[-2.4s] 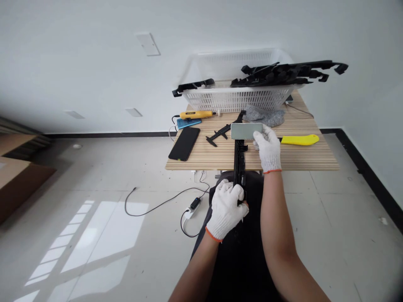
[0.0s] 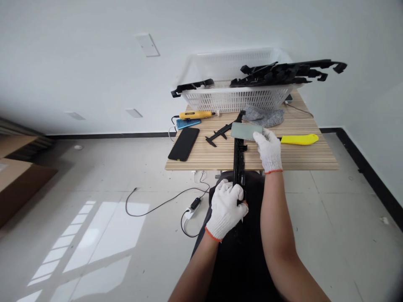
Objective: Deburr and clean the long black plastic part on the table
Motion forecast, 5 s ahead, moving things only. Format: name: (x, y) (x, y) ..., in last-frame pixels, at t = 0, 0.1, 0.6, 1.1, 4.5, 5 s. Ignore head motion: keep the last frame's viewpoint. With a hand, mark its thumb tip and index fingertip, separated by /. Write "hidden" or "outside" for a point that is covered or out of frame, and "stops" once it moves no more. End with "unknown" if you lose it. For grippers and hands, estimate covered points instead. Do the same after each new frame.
gray and white sanding block: (247, 132) (248, 130) (253, 129) (245, 135) (255, 144) (255, 144)
right hand: (254, 132)/(255, 128) (255, 132)/(257, 127) (269, 131)/(265, 128) (252, 136)/(252, 132) unknown

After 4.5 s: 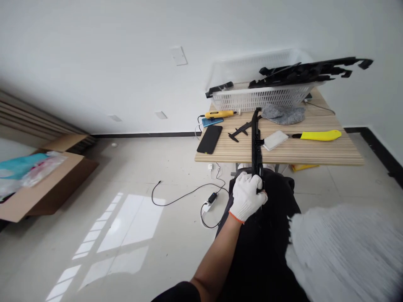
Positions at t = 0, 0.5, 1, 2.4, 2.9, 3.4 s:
long black plastic part: (256, 151) (254, 150) (252, 151) (165, 139) (202, 127) (212, 126)
yellow rotary tool: (220, 114) (220, 114) (220, 114) (220, 114) (220, 114) (179, 132)
left hand: (259, 191)/(257, 190) (259, 189)/(257, 189) (256, 189)/(256, 190) (192, 140)/(181, 147) (215, 116)/(210, 117) (177, 141)/(173, 134)

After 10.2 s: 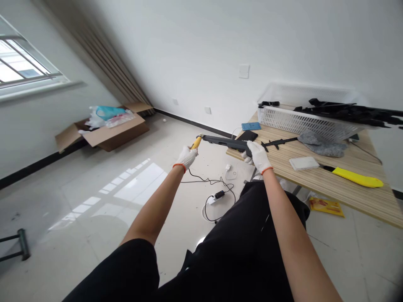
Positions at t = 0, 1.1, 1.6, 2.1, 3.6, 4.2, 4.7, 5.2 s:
yellow rotary tool: (195, 145) (217, 158) (221, 156) (224, 154) (199, 144) (201, 144) (218, 152) (216, 151)
left hand: (199, 150)/(194, 149) (215, 168)/(215, 163) unknown

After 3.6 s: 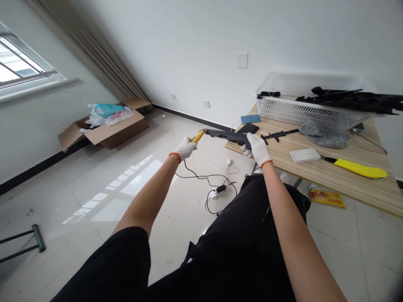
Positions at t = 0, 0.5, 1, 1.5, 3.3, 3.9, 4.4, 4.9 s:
yellow rotary tool: (197, 138) (200, 139) (216, 146) (215, 145) (203, 143) (199, 138) (225, 145) (207, 143)
left hand: (198, 145)/(195, 141) (202, 144)/(197, 141) (212, 155)/(212, 149) (210, 154)/(211, 148) (201, 150)/(199, 146) (200, 145)/(196, 142) (219, 155)/(221, 149) (204, 153)/(203, 146)

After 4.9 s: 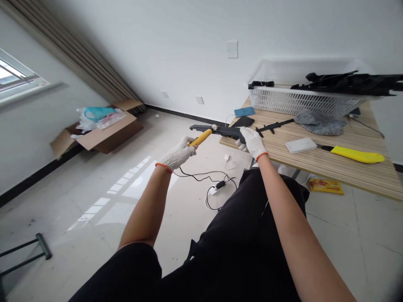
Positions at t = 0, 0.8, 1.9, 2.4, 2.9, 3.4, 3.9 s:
long black plastic part: (221, 131) (219, 130) (221, 131) (222, 132) (222, 132) (222, 132) (207, 146)
yellow rotary tool: (200, 140) (215, 142) (201, 147) (206, 147) (206, 146) (205, 146) (167, 116)
left hand: (197, 150)/(196, 143) (210, 153)/(210, 146) (201, 156)/(197, 148) (205, 157)/(202, 149) (205, 158)/(200, 149) (205, 156)/(201, 151) (167, 133)/(160, 120)
right hand: (240, 126)/(238, 134) (240, 127)/(236, 133) (238, 129)/(238, 135) (239, 133)/(239, 134) (237, 131)/(238, 135) (237, 131)/(237, 135) (231, 145)/(226, 152)

